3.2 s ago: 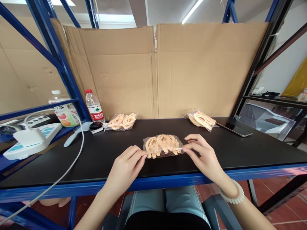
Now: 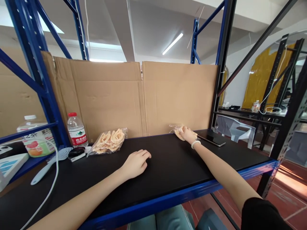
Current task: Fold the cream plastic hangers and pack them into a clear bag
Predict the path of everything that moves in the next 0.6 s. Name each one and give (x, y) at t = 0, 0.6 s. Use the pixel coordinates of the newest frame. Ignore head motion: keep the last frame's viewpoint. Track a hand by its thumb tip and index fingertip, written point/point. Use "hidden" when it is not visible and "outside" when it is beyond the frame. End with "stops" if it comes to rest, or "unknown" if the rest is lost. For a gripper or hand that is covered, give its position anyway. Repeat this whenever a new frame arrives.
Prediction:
clear bag with cream hangers: (179, 131) (184, 123)
left hand: (143, 161)/(150, 159) (142, 152)/(145, 151)
right hand: (180, 132)/(183, 129) (188, 126)/(188, 125)

